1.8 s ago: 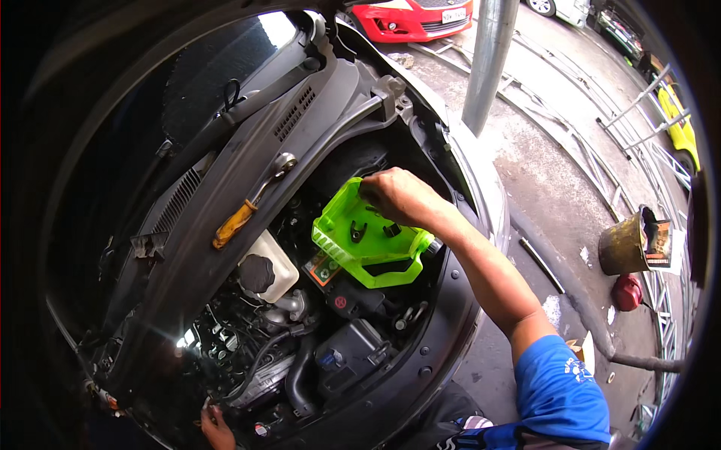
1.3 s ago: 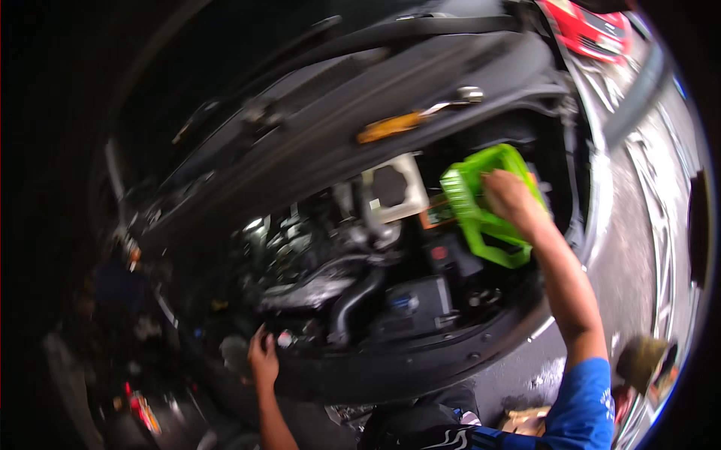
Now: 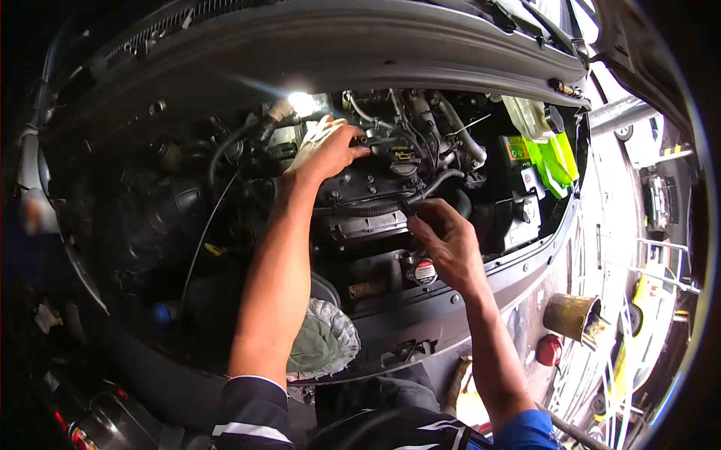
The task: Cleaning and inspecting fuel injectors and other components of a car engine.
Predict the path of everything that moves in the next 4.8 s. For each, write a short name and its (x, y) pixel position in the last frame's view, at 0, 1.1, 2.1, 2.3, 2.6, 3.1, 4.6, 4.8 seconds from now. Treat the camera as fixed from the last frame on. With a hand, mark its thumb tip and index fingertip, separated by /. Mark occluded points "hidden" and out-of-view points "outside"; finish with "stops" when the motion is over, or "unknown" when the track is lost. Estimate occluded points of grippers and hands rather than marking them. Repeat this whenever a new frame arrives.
black handheld flashlight: (281, 111) (281, 111) hidden hidden hidden hidden (264, 136) (275, 141)
small metal injector clamp: (408, 209) (382, 182) hidden hidden hidden hidden (361, 142) (361, 142)
left hand: (366, 151)/(360, 133) (370, 150)/(360, 133) (366, 135)/(367, 125) (369, 136)/(369, 127) (369, 139)/(370, 132) (372, 141)/(365, 129) (276, 138)/(255, 121) (271, 133)/(258, 129)
right hand: (412, 219)/(413, 211) (385, 188)/(394, 181) (371, 159)/(371, 147) (374, 158)/(377, 144) (366, 159)/(376, 151) (365, 160)/(374, 153) (378, 144)/(374, 133) (382, 147)/(374, 133)

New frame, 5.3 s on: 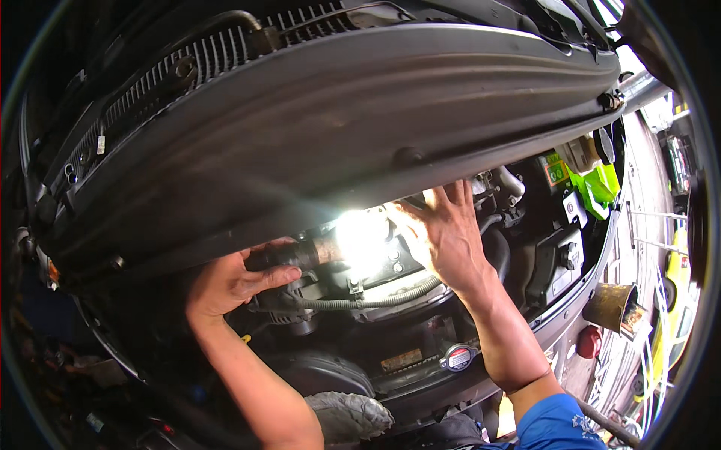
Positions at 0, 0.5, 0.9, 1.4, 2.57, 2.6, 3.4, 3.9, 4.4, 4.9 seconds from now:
black handheld flashlight: (315, 252) hidden hidden hidden (325, 232) (325, 231) (329, 224) (321, 221) (316, 218) (321, 210)
left hand: (299, 276)/(288, 247) (280, 263)/(275, 253) (232, 277)/(233, 282) (235, 278)/(236, 281) (312, 259)/(305, 227) (311, 259)/(304, 226) (312, 254)/(298, 222) (308, 249)/(293, 221) (308, 244)/(293, 218) (306, 237)/(287, 211)
right hand: (416, 223)/(396, 196) (415, 230)/(411, 226) (399, 280)/(401, 279) (385, 275)/(389, 274) (383, 271)/(387, 267) (383, 271)/(389, 272) (382, 272)/(385, 267) (378, 269)/(386, 253) (376, 271)/(381, 226) (379, 269)/(382, 225)

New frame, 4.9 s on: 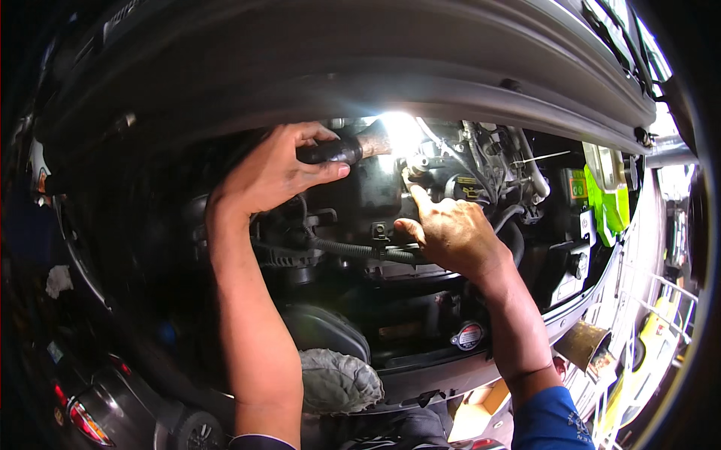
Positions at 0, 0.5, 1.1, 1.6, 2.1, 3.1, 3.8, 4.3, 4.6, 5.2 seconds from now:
black handheld flashlight: (359, 147) (351, 147) (351, 147) (353, 148) (364, 155) (371, 149) (360, 126) (344, 123) (405, 130) hidden
left hand: (338, 170)/(320, 142) (352, 175)/(331, 142) (355, 177)/(331, 141) (353, 181)/(330, 144) (355, 189)/(336, 152) (367, 186)/(351, 141) (362, 162)/(345, 118) (322, 168)/(304, 134) (408, 174)/(390, 165) (391, 122)/(371, 114)
right hand: (404, 225)/(415, 182) (403, 224)/(420, 184) (402, 224)/(421, 188) (402, 224)/(420, 187) (401, 225)/(417, 187) (415, 195)/(414, 183) (480, 277)/(486, 260) (507, 300)/(517, 290) (508, 308)/(512, 305) (487, 291)/(493, 287)

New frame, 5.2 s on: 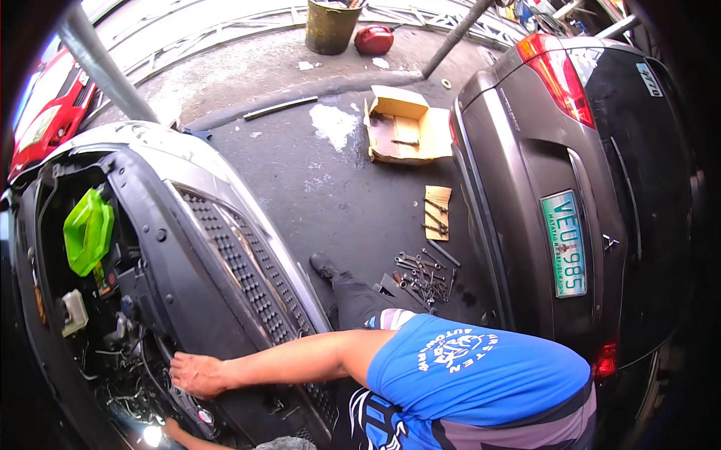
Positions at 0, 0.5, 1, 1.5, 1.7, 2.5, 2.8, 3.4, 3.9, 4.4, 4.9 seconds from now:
left hand: (159, 402)/(162, 409) (178, 354)/(175, 359) (221, 300)/(215, 302) (181, 419)/(182, 425) (180, 417)/(185, 424) outside/(221, 449) outside/(219, 446) (190, 433)/(189, 424) (155, 417)/(161, 397) (161, 422)/(178, 410) (162, 425)/(178, 413)
right hand: (188, 388)/(185, 381) (189, 398)/(184, 391) (189, 398)/(185, 389) (197, 391)/(197, 386) (198, 388)/(197, 383) (188, 375)/(187, 371) (180, 373)/(177, 367) (186, 422)/(178, 416) (176, 403)/(167, 394) (185, 422)/(187, 422) (182, 418)/(189, 418)

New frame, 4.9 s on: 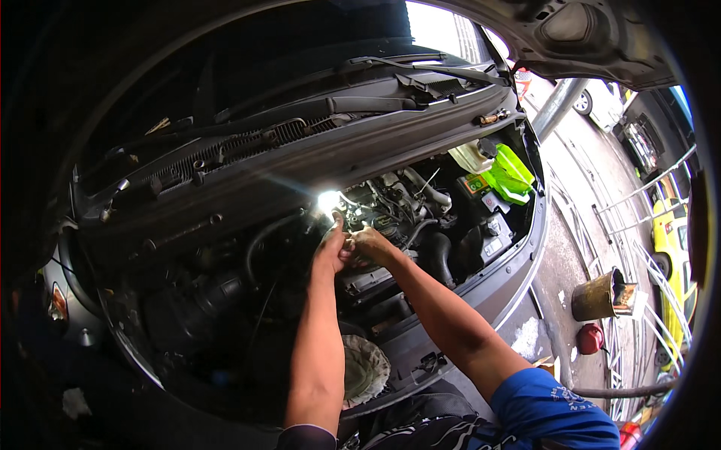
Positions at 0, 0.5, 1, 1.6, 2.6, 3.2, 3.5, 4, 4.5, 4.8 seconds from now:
left hand: (334, 210)/(352, 237) (334, 211)/(354, 239) (344, 210)/(360, 233) (345, 208)/(355, 233) (339, 208)/(362, 242) (339, 210)/(362, 243) (337, 208)/(364, 239) (335, 214)/(360, 241) (345, 225)/(338, 238) (360, 330)/(347, 312)
right hand: (347, 241)/(346, 249) (346, 236)/(338, 240) (363, 240)/(363, 240) (343, 240)/(340, 244) (358, 239)/(355, 252) (353, 250)/(355, 257) (355, 260)/(356, 255) (356, 246)/(358, 245) (414, 257)/(408, 247) (524, 292)/(525, 280)

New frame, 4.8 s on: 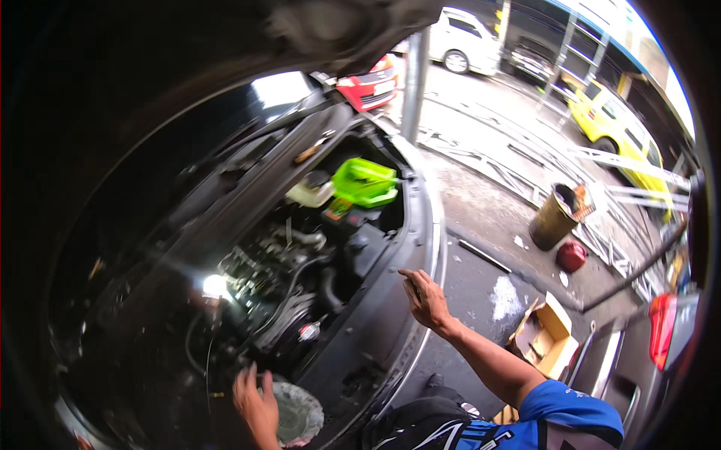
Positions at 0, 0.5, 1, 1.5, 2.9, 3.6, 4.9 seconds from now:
left hand: (269, 376)/(255, 365) (279, 392)/(255, 390) (277, 385)/(258, 384) (271, 381)/(252, 374) (253, 307)/(249, 310) (251, 310)/(246, 312) (244, 317)/(239, 321)
right hand: (407, 283)/(404, 272) (480, 361)/(481, 367) (506, 323)/(499, 326) (496, 321)/(490, 325) (252, 300)/(249, 295) (254, 297)/(248, 297) (249, 288)/(245, 291)

